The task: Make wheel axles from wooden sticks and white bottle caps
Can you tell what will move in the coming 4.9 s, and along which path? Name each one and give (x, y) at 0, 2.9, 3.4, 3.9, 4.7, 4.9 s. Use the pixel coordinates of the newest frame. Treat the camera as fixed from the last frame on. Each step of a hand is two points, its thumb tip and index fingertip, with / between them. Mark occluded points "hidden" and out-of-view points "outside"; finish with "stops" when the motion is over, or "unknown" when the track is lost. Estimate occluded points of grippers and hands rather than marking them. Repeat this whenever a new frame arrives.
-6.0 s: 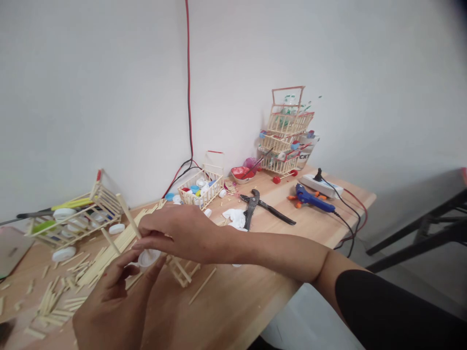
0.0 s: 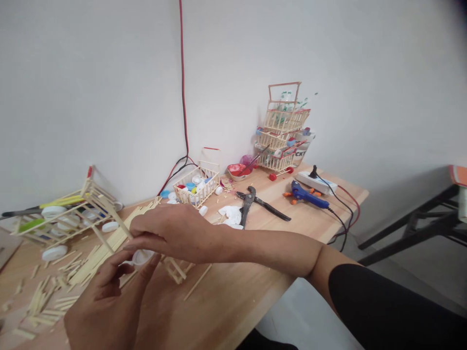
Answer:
right hand: (124, 239)/(149, 243) (124, 240)/(146, 246) (128, 239)/(146, 247) (121, 247)/(142, 250) (124, 245)/(147, 247) (123, 246)/(147, 246)

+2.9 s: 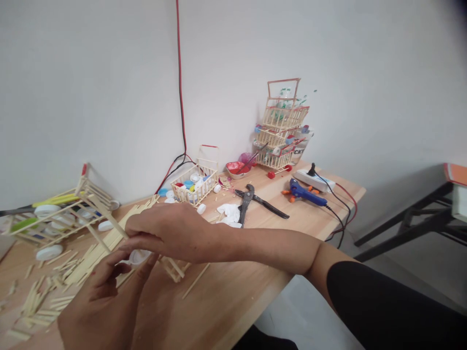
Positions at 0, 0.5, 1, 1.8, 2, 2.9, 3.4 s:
wooden stick: (119, 227) (119, 228) (116, 230) (119, 223) (118, 224) (120, 221) (130, 212)

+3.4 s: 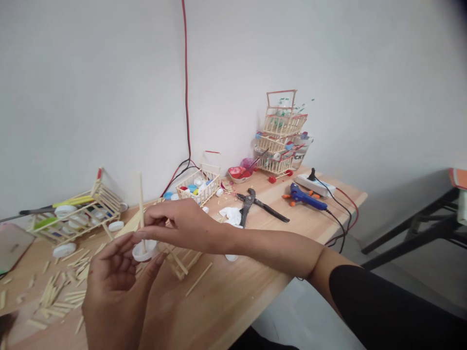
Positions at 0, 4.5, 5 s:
wooden stick: (142, 211) (159, 264) (167, 246)
white bottle cap: (144, 251) (158, 289) (166, 278)
left hand: (165, 251)/(130, 235) (161, 290)/(144, 277) unknown
right hand: (127, 235)/(157, 236) (147, 281)/(167, 280) (154, 269)/(169, 269)

